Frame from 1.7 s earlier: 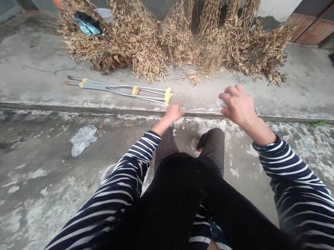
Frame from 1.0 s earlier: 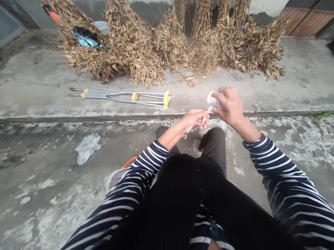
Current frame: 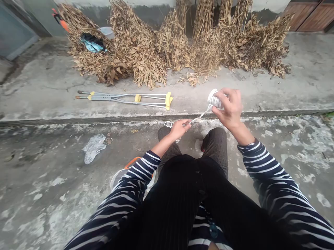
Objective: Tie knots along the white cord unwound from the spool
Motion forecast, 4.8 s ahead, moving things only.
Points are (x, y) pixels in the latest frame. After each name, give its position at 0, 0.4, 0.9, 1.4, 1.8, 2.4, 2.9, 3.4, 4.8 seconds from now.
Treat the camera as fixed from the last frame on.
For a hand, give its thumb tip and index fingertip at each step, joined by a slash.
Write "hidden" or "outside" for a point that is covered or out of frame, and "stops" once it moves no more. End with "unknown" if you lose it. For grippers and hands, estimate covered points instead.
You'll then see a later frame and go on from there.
white spool of cord: (216, 99) (210, 100) (209, 98) (215, 96) (205, 108) (203, 119) (199, 129) (201, 128) (226, 125)
white cord: (195, 119) (197, 120) (199, 118) (201, 117) (195, 118) (187, 119) (180, 127) (181, 130) (175, 99)
left hand: (193, 126)/(192, 125) (210, 105)/(209, 111) (205, 112)/(205, 114) (202, 118)/(205, 120) (202, 112)/(201, 115) (197, 109)/(197, 112) (197, 115)/(195, 115) (195, 122)/(196, 123) (175, 98)/(173, 102)
right hand: (213, 104)/(212, 95) (206, 105)/(207, 98) (208, 103)/(205, 95) (213, 101)/(211, 94) (206, 113)/(204, 106) (203, 123)/(198, 118) (198, 134)/(196, 126) (201, 133)/(199, 123) (234, 129)/(229, 121)

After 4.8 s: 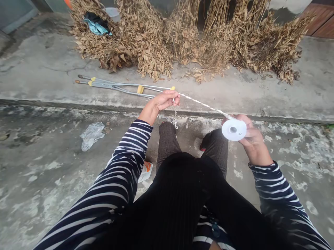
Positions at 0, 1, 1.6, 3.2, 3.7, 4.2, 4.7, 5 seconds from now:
white spool of cord: (234, 129) (225, 136) (224, 138) (240, 123) (258, 119) (284, 111) (226, 128) (224, 131)
white cord: (182, 95) (213, 123) (197, 133) (192, 117) (194, 122) (196, 127) (198, 133) (202, 134)
left hand: (181, 94)/(179, 98) (210, 123)/(210, 127) (213, 130)/(211, 131) (195, 120)/(193, 122) unknown
right hand: (242, 134)/(236, 125) (228, 138)/(226, 130) (229, 141)/(225, 131) (247, 129)/(241, 116) unknown

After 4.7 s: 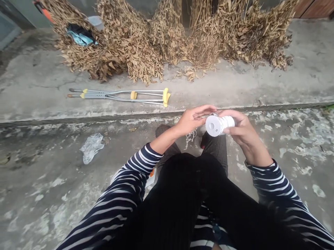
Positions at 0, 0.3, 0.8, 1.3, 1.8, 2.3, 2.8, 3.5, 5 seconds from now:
white spool of cord: (218, 125) (217, 128) (216, 131) (214, 132) (211, 127) (209, 113) (212, 107) (215, 105) (210, 114)
white cord: (193, 133) (197, 133) (193, 133) (196, 133) (193, 131) (193, 131) (189, 132) (203, 119) (201, 130)
left hand: (213, 121)/(217, 110) (209, 120)/(214, 114) (207, 121)/(209, 119) (203, 124)/(209, 121) (198, 111)/(201, 114) (198, 119)/(202, 115) (203, 112)/(207, 109) (205, 121)/(208, 121) (205, 123)/(205, 128)
right hand: (221, 131)/(220, 118) (220, 133)/(218, 120) (222, 136)/(217, 121) (219, 138)/(213, 119) (216, 134)/(211, 115) (211, 115)/(209, 106) (213, 110)/(211, 99) (209, 108)/(215, 99) (207, 119)/(205, 107)

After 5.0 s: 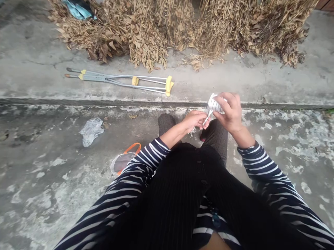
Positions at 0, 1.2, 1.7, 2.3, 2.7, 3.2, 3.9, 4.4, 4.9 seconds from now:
white spool of cord: (216, 105) (214, 104) (219, 105) (208, 115) (204, 120) (205, 122) (210, 120) (216, 118) (218, 121)
white cord: (205, 121) (193, 127) (206, 119) (194, 119) (191, 123) (192, 124) (187, 132) (188, 130) (194, 131)
left hand: (210, 114)/(209, 119) (205, 116)/(206, 120) (205, 125)/(206, 130) (201, 102)/(204, 107) (199, 97)/(204, 101) (201, 96)/(202, 100) (206, 118)/(209, 114) (210, 113)/(211, 113) (211, 110)/(214, 110)
right hand: (212, 110)/(211, 98) (212, 109)/(211, 99) (215, 109)/(216, 99) (205, 118)/(204, 110) (202, 123)/(201, 115) (201, 126)/(201, 118) (209, 124)/(209, 114) (217, 124)/(215, 112) (220, 131)/(217, 112)

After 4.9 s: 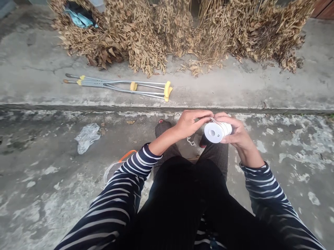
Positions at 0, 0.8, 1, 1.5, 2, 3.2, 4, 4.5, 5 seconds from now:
white spool of cord: (217, 131) (271, 80) (277, 80) (305, 79) outside (213, 131) (217, 130) (213, 129) (208, 129)
white cord: (191, 141) (188, 122) (183, 120) (186, 120) (190, 121) (190, 146) (190, 145) (193, 144) (194, 145)
left hand: (210, 119)/(213, 119) (186, 126)/(187, 128) (182, 123)/(182, 126) unknown
right hand: (220, 143)/(216, 122) (277, 83)/(262, 73) unknown

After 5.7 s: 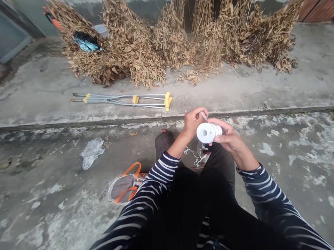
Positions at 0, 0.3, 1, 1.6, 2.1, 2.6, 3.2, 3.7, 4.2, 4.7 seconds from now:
white spool of cord: (208, 132) (210, 130) (208, 118) (213, 115) (211, 116) (208, 117) (211, 117) (216, 110) (215, 113) (216, 114)
white cord: (197, 154) (196, 151) (193, 147) (196, 142) (198, 145) stops
left hand: (204, 112)/(206, 116) (203, 116)/(204, 119) (198, 119)/(200, 118) (203, 108)/(206, 109) (201, 125)/(204, 128) (203, 123)/(203, 130) (205, 121)/(207, 126) (213, 115)/(210, 124) stops
right hand: (212, 139)/(207, 122) (214, 136)/(210, 118) (209, 121)/(208, 110) (216, 119)/(214, 108) (211, 116)/(213, 109) (202, 122)/(206, 112) (206, 121)/(207, 111) (208, 116)/(212, 104) (212, 120)/(209, 110) (209, 118)/(215, 109)

